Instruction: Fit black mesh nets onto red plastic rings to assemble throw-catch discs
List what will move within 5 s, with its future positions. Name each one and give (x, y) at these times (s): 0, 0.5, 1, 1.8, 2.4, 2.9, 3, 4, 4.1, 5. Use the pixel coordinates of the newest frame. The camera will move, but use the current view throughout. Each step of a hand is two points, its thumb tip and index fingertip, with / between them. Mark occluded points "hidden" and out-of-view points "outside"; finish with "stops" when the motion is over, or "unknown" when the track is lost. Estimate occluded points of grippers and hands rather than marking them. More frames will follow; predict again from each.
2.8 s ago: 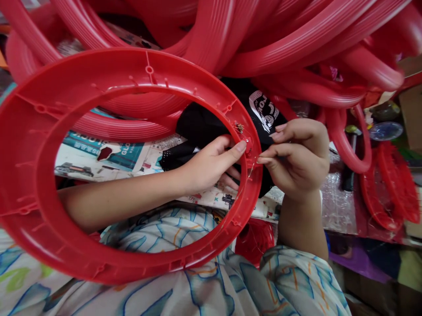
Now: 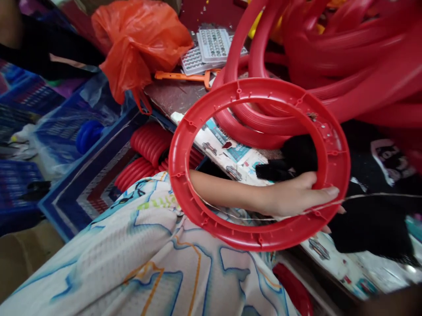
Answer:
red plastic ring half with pegs: (259, 164) (238, 170) (271, 166) (273, 160) (316, 146) (317, 148) (317, 148) (314, 141) (311, 142) (327, 149)
thin wire strand: (330, 204) (375, 200) (346, 226) (211, 206) (240, 199) (245, 186) (245, 186) (243, 195) (247, 194) (253, 198)
left hand: (340, 188)/(338, 195) (344, 195)/(337, 195) (406, 204)/(375, 201) (308, 190)/(311, 193) (244, 180)/(240, 157) (249, 176)/(243, 156) (249, 176)/(243, 157) (253, 177)/(245, 159) (253, 174)/(246, 158) (260, 197)/(250, 172)

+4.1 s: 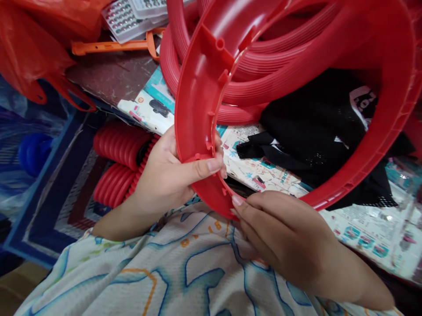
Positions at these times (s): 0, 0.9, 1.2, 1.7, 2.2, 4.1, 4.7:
red plastic ring half with pegs: (298, 92) (319, 102) (320, 110) (348, 101) (366, 71) hidden hidden
thin wire strand: (226, 184) (236, 185) (239, 190) (259, 191) (273, 190) (283, 184) (277, 146)
left hand: (229, 157)/(216, 138) (244, 182)/(229, 154) (249, 182)/(234, 165) (267, 176)/(252, 152) (274, 165)/(258, 135) (277, 136)/(267, 106) (279, 134)/(275, 112)

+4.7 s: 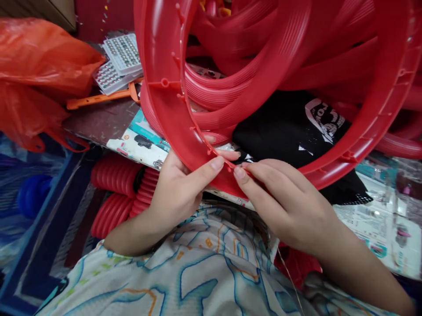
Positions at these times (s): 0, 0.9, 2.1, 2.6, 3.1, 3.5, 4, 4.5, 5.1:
red plastic ring half with pegs: (280, 48) (240, 23) (259, 54) (267, 51) (263, 55) (257, 59) (229, 62) (237, 64) (253, 82)
thin wire strand: (229, 164) (234, 167) (231, 176) (231, 176) (229, 176) (230, 178) (231, 189) (230, 190) (228, 190)
left hand: (225, 156)/(220, 138) (228, 158)/(217, 144) (227, 169)/(209, 142) (228, 171)/(209, 145) (228, 171)/(209, 146) (229, 175)/(213, 149) (227, 182)/(214, 161) (227, 183)/(212, 160) (222, 178)/(217, 159)
right hand: (249, 186)/(237, 168) (258, 192)/(244, 167) (251, 210)/(237, 179) (241, 199)/(243, 197) (237, 203)/(234, 187) (239, 221)/(219, 192) (234, 208)/(231, 189) (235, 196)/(237, 193) (242, 213)/(235, 198)

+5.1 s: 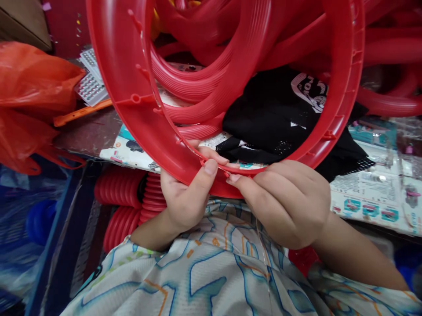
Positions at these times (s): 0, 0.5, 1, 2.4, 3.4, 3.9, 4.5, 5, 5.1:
red plastic ring half with pegs: (226, 48) (231, 53) (199, 50) (202, 63) (217, 73) (210, 67) (200, 63) (202, 59) (203, 59)
thin wire strand: (223, 171) (228, 165) (227, 166) (240, 174) (244, 172) (239, 162) (232, 158) stops
right hand: (242, 192)/(233, 180) (241, 176)/(239, 163) (241, 185)/(231, 171) (250, 171)/(243, 184) (261, 169)/(263, 159) (250, 160)/(243, 151) (245, 163)/(241, 163) (246, 159)/(255, 177) (248, 159)/(258, 167)

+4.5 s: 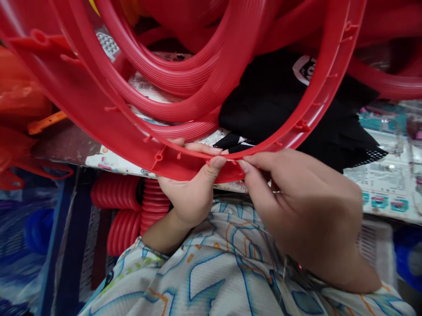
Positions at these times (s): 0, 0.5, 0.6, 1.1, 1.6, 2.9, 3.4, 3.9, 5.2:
red plastic ring half with pegs: (185, 44) (186, 37) (188, 37) (176, 42) (179, 49) (194, 14) (183, 21) (179, 16) (161, 33)
thin wire strand: (233, 160) (233, 162) (233, 163) (241, 168) (241, 167) (226, 155) (229, 159) stops
left hand: (225, 155)/(188, 141) (222, 156)/(186, 143) (221, 157)/(184, 145) (217, 164)/(181, 147) (217, 163)/(181, 147) (222, 152)/(192, 135) (221, 156)/(187, 135) (216, 159)/(180, 138) (209, 159)/(169, 135)
right hand: (248, 164)/(243, 163) (248, 160)/(260, 179) (251, 160)/(263, 168) (267, 162)/(257, 170) (267, 163)/(270, 172) (239, 163)/(239, 147) (245, 160)/(244, 164) (253, 157)/(260, 150) (263, 153)/(272, 172)

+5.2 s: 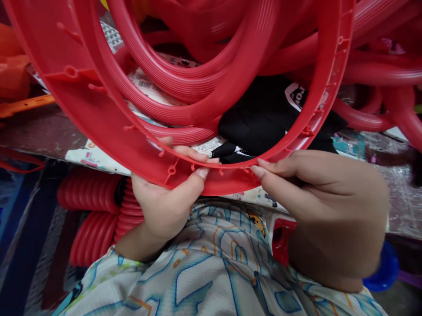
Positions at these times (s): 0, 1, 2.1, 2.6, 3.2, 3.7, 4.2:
red plastic ring half with pegs: (185, 48) (192, 25) hidden hidden hidden hidden hidden
thin wire strand: (232, 168) (226, 152) (220, 142) (235, 136) (238, 146) (242, 145) (248, 149)
left hand: (210, 166)/(177, 141) (211, 160)/(187, 134) (214, 134)/(207, 130) (228, 127)/(218, 118) (232, 142)/(204, 136) (233, 137)/(216, 129) (241, 143)/(228, 136)
right hand: (260, 165)/(266, 183) (237, 150)/(252, 170) (230, 149)/(228, 141) (243, 143)/(238, 138) (248, 143)/(248, 154) (261, 157)/(242, 151) (266, 183)/(249, 167)

